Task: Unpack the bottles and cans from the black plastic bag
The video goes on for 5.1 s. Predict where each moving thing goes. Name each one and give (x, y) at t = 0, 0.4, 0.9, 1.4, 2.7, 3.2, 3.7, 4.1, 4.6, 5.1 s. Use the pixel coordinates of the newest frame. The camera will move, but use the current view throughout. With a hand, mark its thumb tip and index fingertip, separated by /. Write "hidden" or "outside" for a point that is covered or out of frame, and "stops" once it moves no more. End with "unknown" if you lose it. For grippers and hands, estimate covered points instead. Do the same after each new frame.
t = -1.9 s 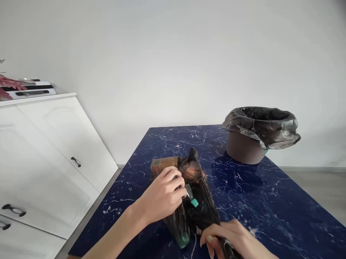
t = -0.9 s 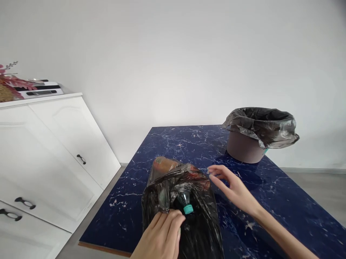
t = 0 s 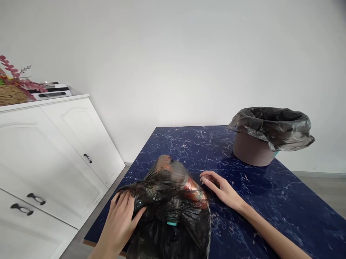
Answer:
black plastic bag: (170, 212) (186, 210) (178, 211) (177, 206) (171, 214) (171, 205) (179, 196) (185, 196) (185, 197) (186, 200)
clear plastic bottle with teal cap: hidden hidden (145, 185) (169, 175) (139, 193) (133, 167) (96, 141) (127, 158) (136, 154) (133, 154)
orange soda can: (195, 192) (195, 192) (195, 192) (212, 194) (205, 198) (210, 200) stops
left hand: (145, 204)/(140, 191) (166, 193)/(163, 177) (146, 197)/(140, 171) (166, 187)/(161, 169) (131, 200)/(138, 182) (112, 183)/(136, 175) (110, 150)/(114, 148) (130, 157)/(119, 152) (140, 146)/(133, 143) (128, 154)/(122, 150)
right hand: (205, 179)/(201, 176) (215, 173)/(214, 161) (214, 174)/(211, 165) (205, 185)/(209, 173) (207, 185)/(207, 174) (213, 175)/(211, 175) (222, 169)/(221, 171) (227, 166)/(226, 168) (226, 167)/(225, 168) (225, 168)/(223, 169)

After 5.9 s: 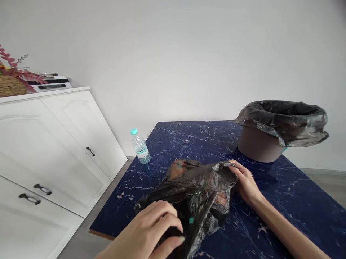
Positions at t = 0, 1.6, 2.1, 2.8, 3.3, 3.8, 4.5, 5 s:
black plastic bag: (194, 198) (193, 189) (192, 193) (191, 194) (197, 190) (195, 189) (198, 191) (201, 192)
clear plastic bottle with teal cap: (191, 205) hidden (127, 161) (129, 159) stops
orange soda can: (177, 170) (177, 170) (177, 170) (177, 170) (181, 174) (177, 172) (121, 162) (108, 185)
right hand: (227, 165)/(227, 169) (237, 161)/(235, 162) (236, 161)/(234, 162) (234, 162)/(233, 163) (231, 162)/(230, 163) (226, 164)/(227, 168) (240, 161)/(238, 161) (238, 162)/(237, 162)

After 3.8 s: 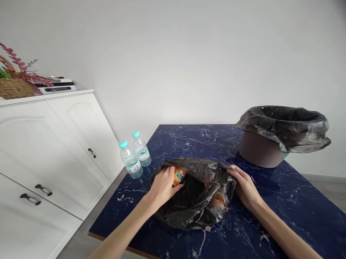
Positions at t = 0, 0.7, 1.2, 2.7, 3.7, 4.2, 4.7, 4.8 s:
black plastic bag: (196, 193) (198, 195) (201, 196) (201, 195) (201, 201) (205, 204) (205, 202) (207, 204)
orange soda can: (177, 176) (122, 165) (109, 187) (121, 181) stops
orange soda can: (217, 198) (217, 198) (217, 198) (217, 198) (217, 198) (224, 197) (216, 209) (206, 206)
left hand: (181, 185)/(178, 171) (112, 166)/(114, 158) (112, 185)/(106, 178) (177, 208)/(191, 194) (216, 218)/(220, 202) (224, 217)/(234, 210) (226, 225)/(233, 204) (220, 232)/(219, 198)
right hand: (227, 168)/(227, 172) (240, 165)/(238, 166) (239, 166)/(238, 167) (235, 167)/(234, 167) (232, 169)/(229, 167) (231, 172)/(230, 168) (234, 168)/(231, 167) (235, 167)/(232, 167)

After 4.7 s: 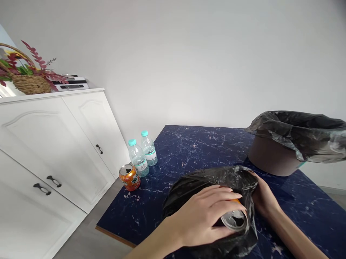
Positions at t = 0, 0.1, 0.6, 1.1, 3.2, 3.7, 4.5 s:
black plastic bag: (212, 205) (214, 207) (212, 212) (213, 212) (208, 220) (211, 223) (216, 215)
orange soda can: (232, 212) (225, 208) (123, 185) (162, 160) stops
left hand: (239, 230)/(247, 209) (234, 236)/(234, 201) (122, 177)/(116, 167) (167, 155)/(162, 149) (187, 210)/(189, 204) (183, 198)/(187, 205) (158, 178)/(169, 170)
right hand: (245, 172)/(242, 171) (246, 172)/(242, 172) (245, 172)/(242, 172) (245, 172)/(241, 172) (228, 200)/(241, 203) (243, 198)/(244, 209) (248, 198)/(242, 190)

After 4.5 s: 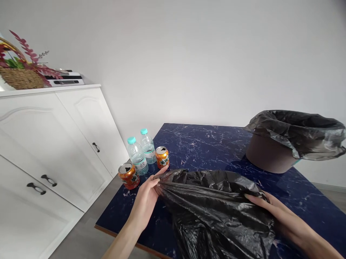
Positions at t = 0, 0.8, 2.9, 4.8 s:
black plastic bag: (216, 212) (212, 209) (205, 214) (227, 220)
left hand: (159, 177)/(169, 168) (165, 187)/(161, 172) (170, 195)/(175, 206) outside/(187, 196)
right hand: (246, 195)/(241, 188) (250, 196)/(249, 188) (251, 255)/(236, 229) (227, 224)/(215, 214)

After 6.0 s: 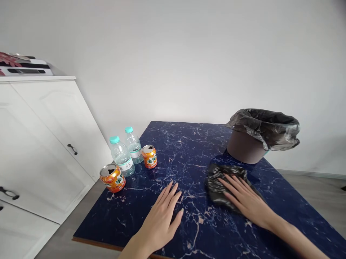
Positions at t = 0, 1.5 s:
black plastic bag: (227, 187) (271, 193)
left hand: (181, 212)/(185, 192) (203, 177)/(200, 163)
right hand: (226, 197)/(219, 179) (194, 170)/(191, 159)

